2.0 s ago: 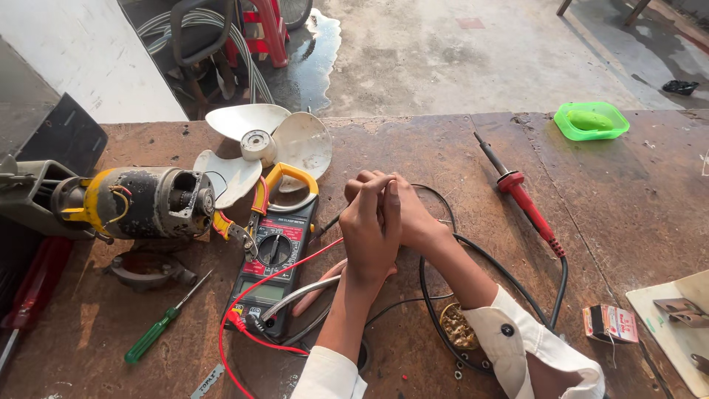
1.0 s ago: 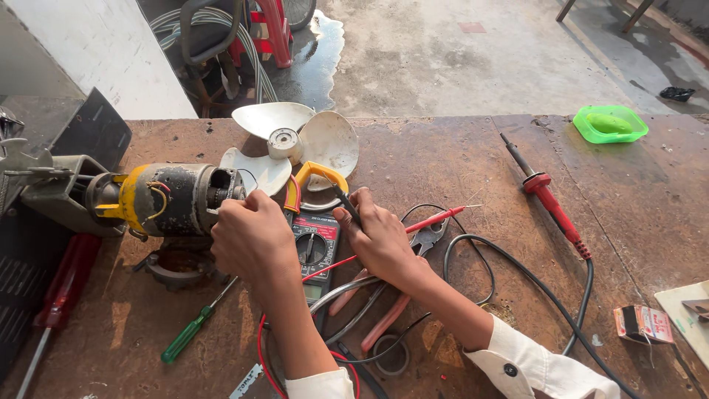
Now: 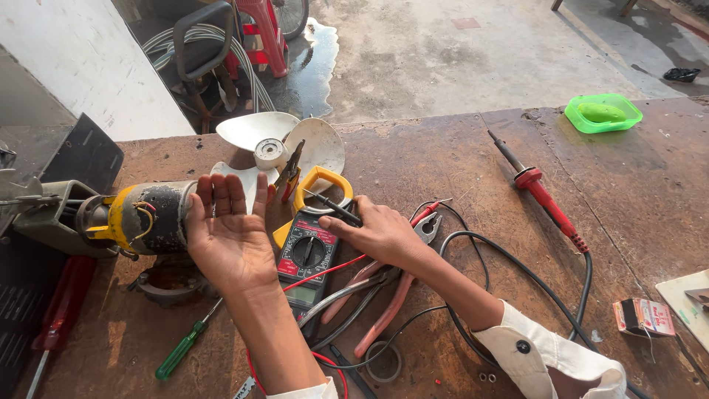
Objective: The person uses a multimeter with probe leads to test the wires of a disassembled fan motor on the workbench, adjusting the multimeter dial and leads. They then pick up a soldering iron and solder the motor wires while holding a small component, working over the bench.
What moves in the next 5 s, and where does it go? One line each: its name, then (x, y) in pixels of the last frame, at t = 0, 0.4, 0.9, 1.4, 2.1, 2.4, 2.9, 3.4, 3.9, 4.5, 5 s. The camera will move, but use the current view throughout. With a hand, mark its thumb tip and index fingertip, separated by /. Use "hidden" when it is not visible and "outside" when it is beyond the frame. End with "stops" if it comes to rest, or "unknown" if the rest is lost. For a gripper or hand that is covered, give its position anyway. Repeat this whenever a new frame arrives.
clamp multimeter with yellow jaws: (307, 252) (316, 248) (393, 201) (397, 199) (389, 210) (389, 211) (387, 207) (389, 204) (390, 201) (393, 195) (393, 195)
black test probe: (336, 208) (340, 213) (403, 181) (399, 180) (391, 194) (392, 194) (391, 190) (389, 188) (385, 182) (357, 175) (347, 178)
red test probe: (425, 214) (425, 214) (425, 214) (425, 214) (425, 214) (425, 214) (425, 214) (425, 214) (425, 214) (462, 185) (455, 203)
yellow and red wire cutters: (286, 184) (307, 199) stops
left hand: (189, 199)/(206, 185) (223, 188)/(247, 195) (371, 199)/(355, 211) (368, 202)/(372, 174) (393, 220)/(364, 183) (392, 219)/(366, 183) (391, 218)/(375, 184) (391, 215)/(370, 175) (372, 185)/(376, 170) (342, 170)/(353, 166) (337, 170)/(348, 160)
right hand: (325, 226)/(356, 208) (324, 243)/(363, 211) (392, 201)/(409, 167) (395, 193)/(406, 196) (395, 208)/(403, 193) (398, 210)/(402, 192) (399, 204)/(385, 186) (397, 200)/(388, 186) (392, 202)/(385, 184) (455, 186)/(486, 179) (455, 192)/(472, 176)

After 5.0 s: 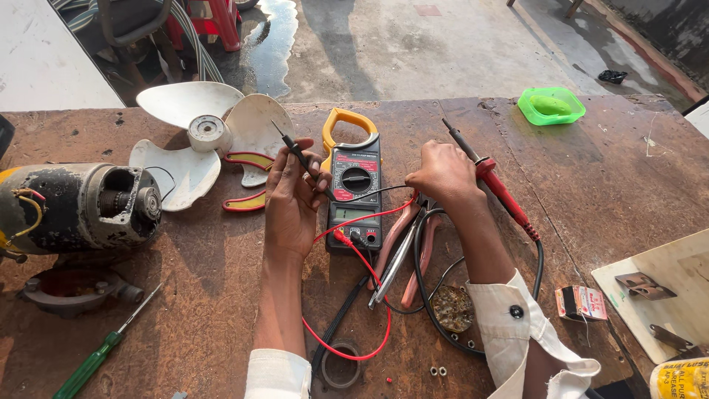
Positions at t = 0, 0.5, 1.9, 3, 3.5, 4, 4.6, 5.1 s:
black test probe: (304, 163) (311, 168) (348, 178) stops
red test probe: (417, 192) (386, 163) (386, 140) stops
left hand: (292, 154)/(305, 143) (298, 156)/(306, 139) (348, 170)/(347, 139) (350, 172)/(351, 141) stops
right hand: (415, 180)/(432, 164) (375, 157)/(369, 147) (358, 139)/(355, 141) stops

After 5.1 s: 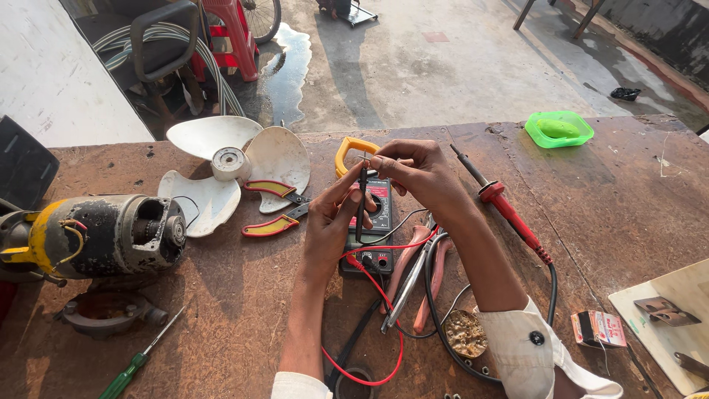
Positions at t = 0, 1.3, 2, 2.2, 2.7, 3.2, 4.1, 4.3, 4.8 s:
black test probe: (361, 203) (361, 202) (363, 203) (363, 204) (361, 206) (360, 203) (356, 203) (348, 206) (348, 208)
red test probe: (399, 163) (403, 161) (403, 160) (405, 162) (403, 163) (406, 157) (391, 166) (374, 184) (372, 189)
left hand: (361, 194)/(362, 165) (361, 193)/(363, 163) (362, 192)/(364, 163) (363, 192)/(366, 163) (361, 194)/(364, 165) (362, 192)/(363, 163) (355, 189)/(357, 163) (353, 185)/(355, 177) (348, 183)/(353, 182)
right hand: (373, 161)/(370, 164) (376, 160)/(374, 163) (375, 160)/(373, 165) (378, 161)/(375, 163) (376, 159)/(372, 164) (378, 155)/(374, 158) (368, 167)/(367, 169) (361, 188)/(361, 188) (370, 205)/(357, 185)

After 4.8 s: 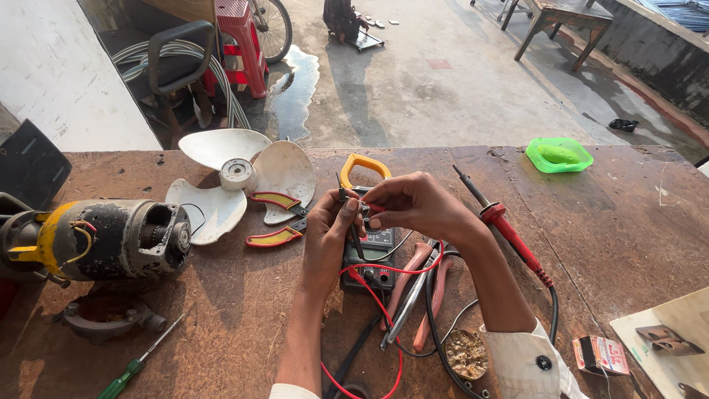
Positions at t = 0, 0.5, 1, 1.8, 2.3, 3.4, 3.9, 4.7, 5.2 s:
black test probe: (352, 225) (352, 225) (353, 226) (354, 226) (355, 224) (359, 222) (359, 224) (365, 229) (366, 230)
red test probe: (377, 207) (373, 208) (372, 208) (370, 205) (402, 203) (432, 199) (425, 197) (429, 210) (449, 219)
left hand: (354, 201)/(359, 199) (355, 201)/(361, 203) (356, 202)/(363, 203) (359, 202)/(365, 198) (362, 203)/(365, 196) (369, 208)/(371, 188) (367, 208)/(370, 190) (357, 202)/(351, 180) (360, 201)/(354, 180)
right hand: (374, 222)/(362, 203) (372, 218)/(359, 201) (368, 217)/(359, 193) (369, 207)/(366, 202) (396, 183)/(381, 184) (441, 185)/(427, 189) (419, 172)/(407, 172) (416, 182)/(410, 183) (434, 192)/(432, 193)

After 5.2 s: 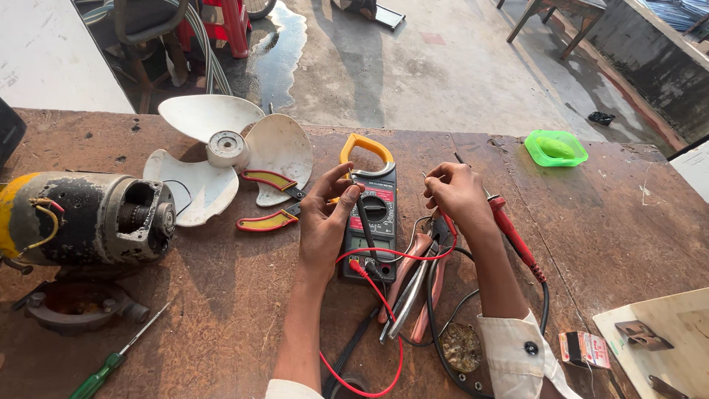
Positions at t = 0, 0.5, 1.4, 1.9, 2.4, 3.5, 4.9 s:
red test probe: (442, 208) (429, 217) hidden hidden hidden hidden hidden
left hand: (358, 187)/(352, 164) (367, 196)/(355, 168) (360, 198)/(367, 173) (352, 200)/(345, 176) (340, 197)/(340, 180) (332, 188)/(339, 189) (335, 189)/(338, 195)
right hand: (430, 181)/(427, 181) (415, 188)/(425, 183) (372, 189)/(373, 159) (366, 200)/(366, 175) (364, 202)/(367, 192) (371, 208)/(371, 199) (367, 209)/(382, 210)

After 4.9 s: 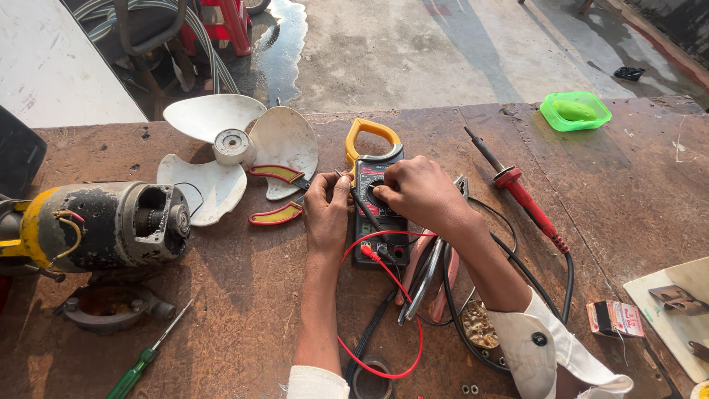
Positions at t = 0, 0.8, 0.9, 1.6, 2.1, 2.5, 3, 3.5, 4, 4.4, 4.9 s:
red-handled soldering iron: (514, 188) (514, 188) (514, 188) (514, 188) (514, 188) (514, 188) (514, 188) (520, 182) (517, 172) (501, 176) (490, 176)
left hand: (344, 175)/(348, 181) (345, 173)/(342, 178) (346, 172)/(344, 178) (352, 175)/(350, 169) (352, 173)/(349, 167) (354, 173)/(332, 166) stops
right hand: (377, 192)/(393, 192) (376, 184)/(386, 185) (377, 185)/(386, 188) (365, 166)/(374, 182) (371, 167)/(381, 181) (368, 180)/(384, 184) (502, 170)/(533, 144) (518, 201)/(527, 194) (506, 176)/(510, 189) (487, 179)/(503, 181) (473, 179)/(491, 184)

